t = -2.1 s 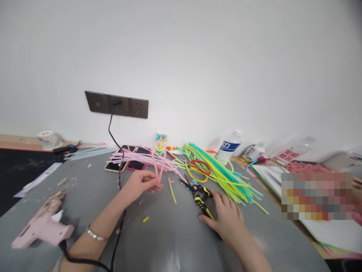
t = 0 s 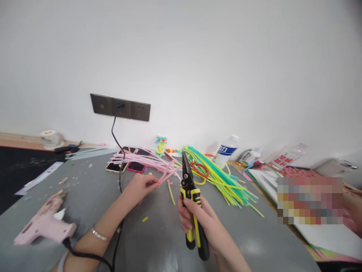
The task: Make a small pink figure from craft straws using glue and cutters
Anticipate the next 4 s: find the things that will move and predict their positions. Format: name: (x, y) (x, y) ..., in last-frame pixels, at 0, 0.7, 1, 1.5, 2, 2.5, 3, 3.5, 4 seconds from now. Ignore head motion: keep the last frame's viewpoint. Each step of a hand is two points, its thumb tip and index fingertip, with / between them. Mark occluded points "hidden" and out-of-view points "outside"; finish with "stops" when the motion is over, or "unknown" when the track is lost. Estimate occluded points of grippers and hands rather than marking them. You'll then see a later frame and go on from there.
yellow and black cutters: (191, 198) (201, 193) (202, 190) (197, 189) stops
pink craft straw: (167, 174) (164, 181) (165, 183) (167, 187) (161, 194) stops
pink craft straw: hidden hidden hidden hidden hidden (155, 158) (177, 143) (183, 154) (165, 163)
left hand: (161, 184)/(159, 189) (166, 192)/(159, 199) (168, 198)/(159, 201) (167, 197)/(162, 204) (156, 171)/(154, 179) (156, 170)/(156, 175) (154, 167)/(154, 163) (161, 179)/(159, 175) (143, 160)/(137, 160)
right hand: (184, 197)/(183, 202) (195, 193)/(204, 188) (193, 184)/(199, 181) (163, 182)/(167, 193) (167, 171)/(165, 172) (172, 164)/(173, 166) (195, 159)/(196, 165) (158, 172)/(160, 178) (203, 158)/(198, 168)

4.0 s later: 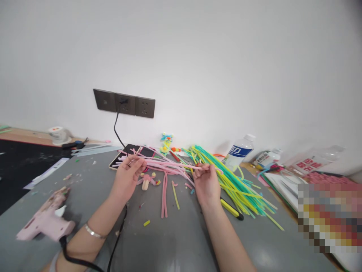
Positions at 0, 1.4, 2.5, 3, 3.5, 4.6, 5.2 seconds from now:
pink craft straw: (169, 163) (162, 214) (163, 171) (168, 171) (172, 172) (167, 189) (174, 184)
left hand: (145, 159)/(139, 159) (164, 182)/(161, 176) (149, 163)/(145, 163) (152, 168)/(151, 162) (157, 170)/(154, 168) (172, 189)/(170, 199) (173, 192)/(171, 205)
right hand: (212, 159)/(206, 170) (160, 188)/(159, 207) (190, 171)/(185, 172) (190, 168)/(193, 172) (198, 165)/(199, 168) (177, 175)/(179, 178) (183, 169)/(182, 172)

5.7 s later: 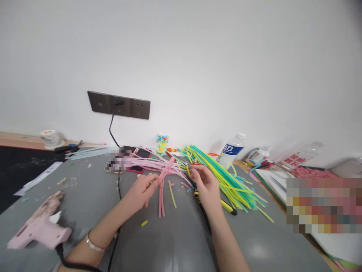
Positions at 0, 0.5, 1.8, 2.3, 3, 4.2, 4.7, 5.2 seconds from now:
yellow and black cutters: (198, 194) (207, 198) (188, 201) (205, 195) (203, 194) stops
pink craft straw: (165, 172) (163, 171) (166, 177) (156, 185) (174, 208) stops
pink craft straw: hidden hidden hidden hidden hidden (153, 151) (153, 152) (158, 158)
left hand: (162, 180)/(160, 190) (159, 178)/(162, 184) (162, 183)/(165, 191) (164, 180)/(164, 186) (154, 171)/(159, 175) (144, 163)/(143, 157) (156, 172)/(159, 179) (164, 179)/(163, 192)
right hand: (193, 172)/(191, 171) (206, 208)/(213, 195) (186, 206)/(180, 207) (202, 200)/(205, 190) (199, 194)/(208, 185) (170, 149)/(170, 154) (168, 154)/(169, 160) (167, 159)/(168, 165)

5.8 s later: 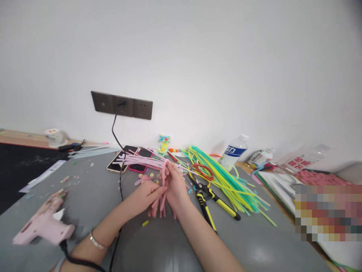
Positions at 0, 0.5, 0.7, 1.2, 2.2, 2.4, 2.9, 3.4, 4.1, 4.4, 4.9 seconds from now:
yellow and black cutters: (204, 193) (204, 193) (204, 193) (204, 193) (204, 193) (204, 193) (204, 193) (204, 193) (204, 196) (217, 209) (188, 203)
pink craft straw: (164, 178) (165, 176) (166, 178) (159, 163) (152, 164) (151, 167) (162, 191) (167, 182) (157, 163) (157, 163) (160, 163)
left hand: (169, 187)/(159, 207) (171, 188)/(168, 195) (171, 192)/(172, 193) (164, 179)/(162, 184) (168, 185)/(164, 193) (170, 190)/(157, 203) (172, 198)/(156, 215) (167, 185)/(167, 198) (157, 170)/(156, 179) (156, 169)/(158, 176) (153, 172)/(157, 172)
right hand: (167, 161)/(169, 170) (164, 163)/(165, 173) (165, 163)/(166, 173) (168, 161)/(162, 168) (159, 168)/(155, 174) (155, 173)/(153, 178) (162, 171)/(162, 182) (174, 158)/(166, 167) (202, 203)/(211, 189) (216, 215)/(218, 202) (192, 213)/(176, 205)

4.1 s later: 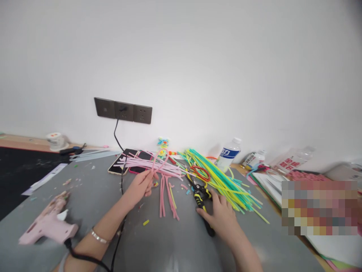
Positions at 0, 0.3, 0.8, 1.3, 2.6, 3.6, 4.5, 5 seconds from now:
yellow and black cutters: (202, 196) (214, 208) (186, 198) (187, 196) (202, 200) (208, 196) stops
pink craft straw: (158, 164) (158, 164) (161, 165) (165, 167) (162, 178) (171, 196) stops
pink craft straw: hidden hidden hidden hidden hidden hidden (148, 143) (157, 170)
left hand: (157, 171)/(157, 180) (157, 171)/(158, 177) (154, 173)/(158, 174) (154, 175)/(158, 172) (167, 184)/(160, 193) (154, 170)/(155, 180) (149, 166)/(150, 174) (149, 165)/(150, 166)
right hand: (200, 204)/(208, 190) (214, 215)/(215, 202) (190, 209)/(176, 203) (188, 202)/(177, 198) (199, 204)/(202, 197) (172, 184)/(177, 192) (162, 153)/(160, 155) (165, 176)/(167, 181)

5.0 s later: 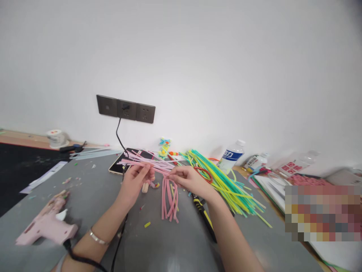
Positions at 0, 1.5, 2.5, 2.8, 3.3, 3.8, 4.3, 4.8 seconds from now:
pink craft straw: (159, 171) (171, 177) (176, 184) (177, 186) (178, 187) (177, 188) (167, 170) (164, 159)
left hand: (151, 166)/(153, 166) (168, 178)/(172, 176) (171, 190)/(175, 206) (173, 194)/(174, 214) (175, 199)/(178, 221) (175, 204)/(171, 221) (170, 185)/(164, 199) (170, 184)/(173, 202)
right hand: (168, 177)/(169, 182) (182, 166)/(180, 166) (185, 165)/(183, 166) (185, 165)/(183, 166) (185, 166)/(184, 167) (185, 166)/(184, 168) (176, 171)/(171, 171) (167, 180)/(166, 182)

